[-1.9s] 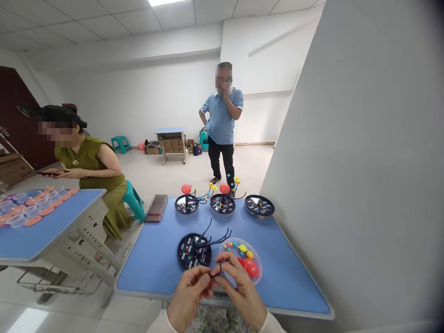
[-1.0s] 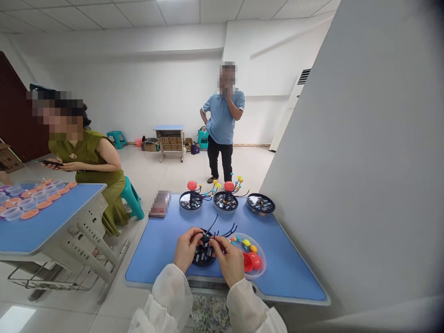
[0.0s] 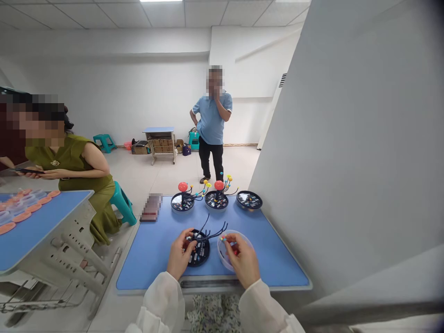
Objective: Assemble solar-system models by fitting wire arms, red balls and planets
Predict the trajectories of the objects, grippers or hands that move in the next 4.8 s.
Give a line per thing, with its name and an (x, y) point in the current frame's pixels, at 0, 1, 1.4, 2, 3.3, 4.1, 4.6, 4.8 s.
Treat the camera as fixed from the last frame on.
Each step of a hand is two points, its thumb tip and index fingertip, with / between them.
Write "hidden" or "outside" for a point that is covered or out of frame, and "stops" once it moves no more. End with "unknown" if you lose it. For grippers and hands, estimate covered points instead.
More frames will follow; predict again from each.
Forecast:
short black wire arm: hidden hidden hidden (237, 256) (218, 282) (217, 279) (190, 237) (195, 233)
left hand: (195, 238)/(195, 229) (211, 254)/(219, 256) (226, 244)/(224, 250) (239, 258)/(239, 248) (216, 284)/(220, 278) (213, 277)/(218, 277) (190, 237)/(190, 234) (194, 232)/(194, 227)
right hand: (226, 238)/(225, 238) (234, 246)/(230, 248) (253, 234)/(247, 234) (264, 248)/(255, 246) (225, 276)/(227, 279) (226, 275)/(224, 283) (225, 269)/(218, 254) (229, 272)/(221, 261)

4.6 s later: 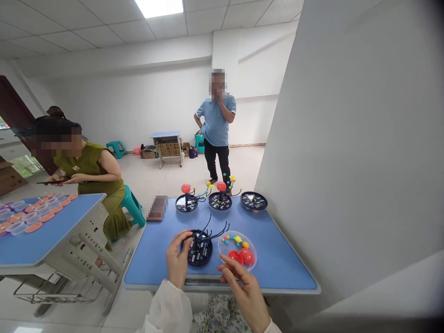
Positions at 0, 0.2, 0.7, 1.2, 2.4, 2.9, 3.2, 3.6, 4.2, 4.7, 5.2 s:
red plastic half-sphere: (246, 256) (246, 256) (246, 256) (247, 257) (267, 262) (278, 272) (268, 280) (262, 284) (264, 287) (261, 295) (265, 286)
red plastic half-sphere: (235, 258) (235, 258) (235, 258) (235, 258) hidden (247, 267) (239, 278) (238, 286) (238, 293) (240, 300) (240, 294)
left hand: (191, 236)/(193, 234) (196, 232)/(196, 227) (197, 234)/(197, 229) (197, 235)/(197, 230) (242, 260)/(242, 260) (252, 279)/(248, 258) (243, 287)/(238, 261) (231, 284)/(230, 263) (228, 284)/(238, 270) (231, 284)/(242, 286) (232, 293)/(234, 273)
right hand: (224, 267)/(219, 253) (228, 270)/(222, 260) (233, 270)/(227, 263) (247, 253)/(240, 246) (278, 259)/(260, 245) (299, 278)/(283, 256) (285, 283)/(270, 259) (277, 287)/(261, 264) (279, 284)/(263, 266) (279, 312)/(257, 272) (283, 296)/(262, 260)

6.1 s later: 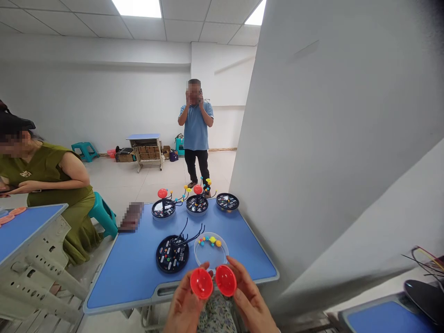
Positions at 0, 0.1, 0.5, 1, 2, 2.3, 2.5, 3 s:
red plastic half-sphere: (201, 283) (202, 284) (208, 291) (220, 299) (211, 291) stops
left hand: (194, 290)/(200, 267) (192, 287)/(205, 272) (198, 295)/(208, 276) (207, 313)/(217, 287) (213, 306)/(212, 271) (212, 303)/(209, 272) (212, 306)/(210, 275) (208, 300)/(214, 280)
right hand: (236, 284)/(225, 259) (235, 284)/(224, 262) (234, 299)/(223, 262) (229, 317)/(215, 276) (238, 292)/(228, 269) (235, 294)/(227, 268) (233, 296)/(225, 272) (232, 292)/(223, 268)

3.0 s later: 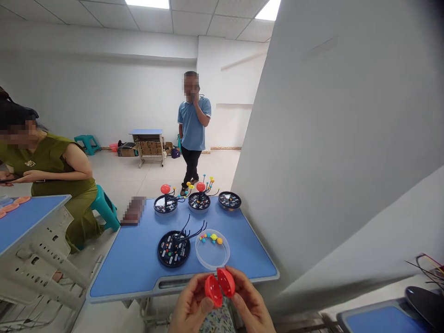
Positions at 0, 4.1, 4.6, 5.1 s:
red plastic half-sphere: (226, 282) (208, 293) (201, 268) (183, 222)
red plastic half-sphere: (213, 290) (205, 298) (199, 272) (184, 226)
right hand: (234, 290)/(225, 266) (216, 310)/(204, 273) (202, 271)/(197, 246) (176, 227)/(174, 218)

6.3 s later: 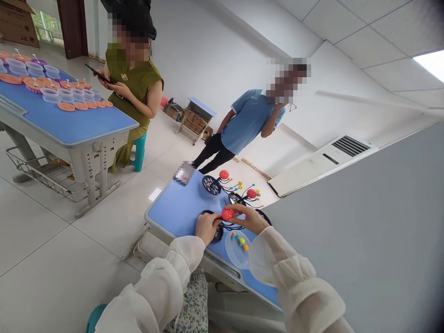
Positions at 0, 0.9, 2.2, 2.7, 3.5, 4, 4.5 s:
red plastic half-sphere: (228, 214) (229, 215) (276, 226) stops
red plastic half-sphere: (227, 217) (228, 219) (270, 229) stops
left hand: (219, 219)/(223, 216) (219, 219)/(225, 221) (206, 211)/(206, 207) unknown
right hand: (227, 218)/(223, 207) (226, 222)/(220, 212) (259, 246)/(251, 242) unknown

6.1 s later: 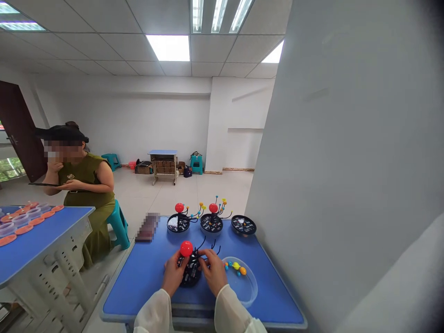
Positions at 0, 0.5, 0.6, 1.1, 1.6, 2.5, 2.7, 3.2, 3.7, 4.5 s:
right hand: (201, 256)/(195, 251) (201, 255)/(198, 253) (201, 255)/(199, 255) (203, 259)/(199, 257) (201, 257)/(196, 257) (252, 269)/(246, 265) (242, 266)/(235, 261) (219, 254)/(210, 244) (245, 255)/(237, 250) (241, 269)/(236, 268)

